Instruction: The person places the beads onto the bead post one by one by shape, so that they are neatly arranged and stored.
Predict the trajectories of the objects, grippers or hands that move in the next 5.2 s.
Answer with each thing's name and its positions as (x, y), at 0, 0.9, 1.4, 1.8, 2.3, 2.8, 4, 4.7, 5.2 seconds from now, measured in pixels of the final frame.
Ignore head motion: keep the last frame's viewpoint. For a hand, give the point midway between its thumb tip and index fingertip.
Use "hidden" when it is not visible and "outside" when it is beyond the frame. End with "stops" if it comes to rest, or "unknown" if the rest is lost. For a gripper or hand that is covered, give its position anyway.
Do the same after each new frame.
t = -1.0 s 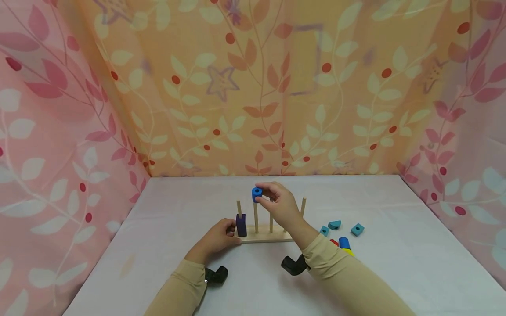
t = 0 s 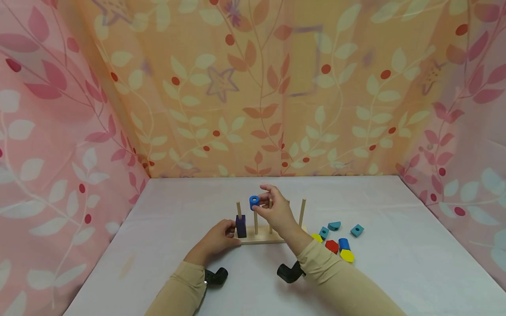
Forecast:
blue cylindrical bead: (255, 202) (255, 218) (255, 226) (256, 229) stops
right hand: (255, 197) (256, 219) (257, 226) (258, 227) (261, 223) (274, 226) (342, 241) (340, 247) (345, 245)

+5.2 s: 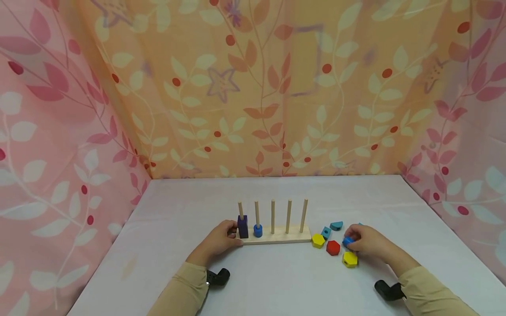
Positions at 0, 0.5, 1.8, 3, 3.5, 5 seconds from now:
blue cylindrical bead: (348, 242) (338, 224) (267, 201) (257, 206) (257, 216) (258, 223)
right hand: (347, 245) (334, 224) (265, 201) (257, 202) (257, 216) (266, 221)

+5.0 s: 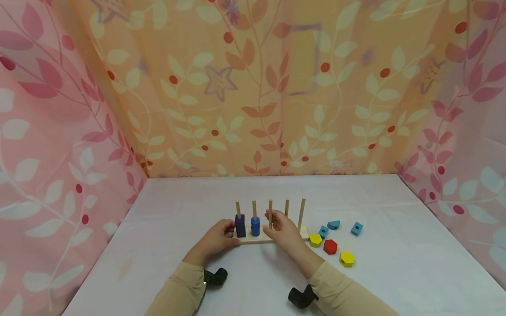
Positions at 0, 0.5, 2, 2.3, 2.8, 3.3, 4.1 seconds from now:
red hexagonal bead: (330, 247) (330, 247) (330, 248) (330, 251) (323, 236) (318, 208) (277, 194)
right hand: (263, 220) (279, 224) (329, 249) (327, 250) (323, 239) (316, 211) (276, 196)

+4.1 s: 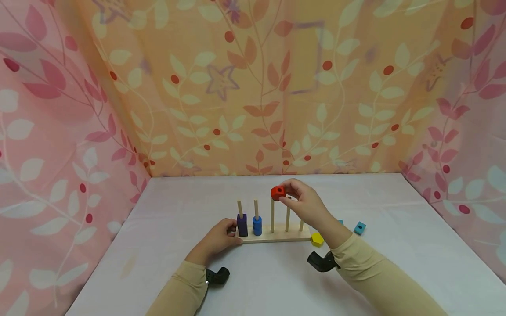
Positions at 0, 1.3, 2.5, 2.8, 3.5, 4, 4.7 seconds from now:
red hexagonal bead: (278, 193) (272, 208) (273, 226) stops
right hand: (278, 195) (275, 206) (276, 227) (277, 227) (302, 228) (339, 237) (350, 262)

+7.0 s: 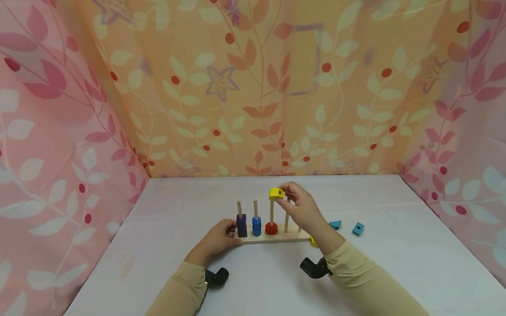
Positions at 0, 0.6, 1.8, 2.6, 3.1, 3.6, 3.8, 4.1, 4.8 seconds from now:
yellow hexagonal bead: (277, 194) (275, 195) (272, 205) (272, 218) (271, 222) stops
right hand: (276, 196) (274, 196) (274, 210) (275, 222) (275, 226) (281, 222) (288, 223) (303, 225) (318, 240)

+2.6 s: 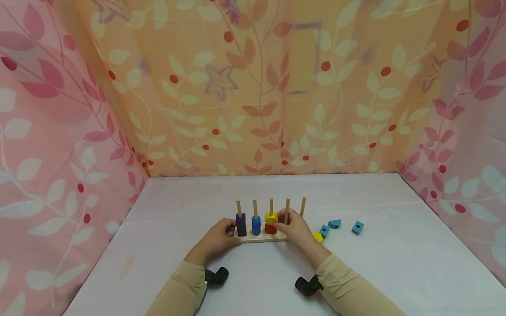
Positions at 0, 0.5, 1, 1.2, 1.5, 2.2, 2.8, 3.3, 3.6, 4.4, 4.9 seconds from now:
yellow hexagonal bead: (318, 237) (318, 237) (318, 237) (318, 237) (318, 237) (317, 239) (315, 254) (315, 255) (310, 243) (291, 209) (278, 197)
right hand: (275, 222) (275, 225) (281, 221) (287, 222) (302, 225) (317, 239) (314, 255) (311, 253) (309, 244) (291, 209) (279, 198)

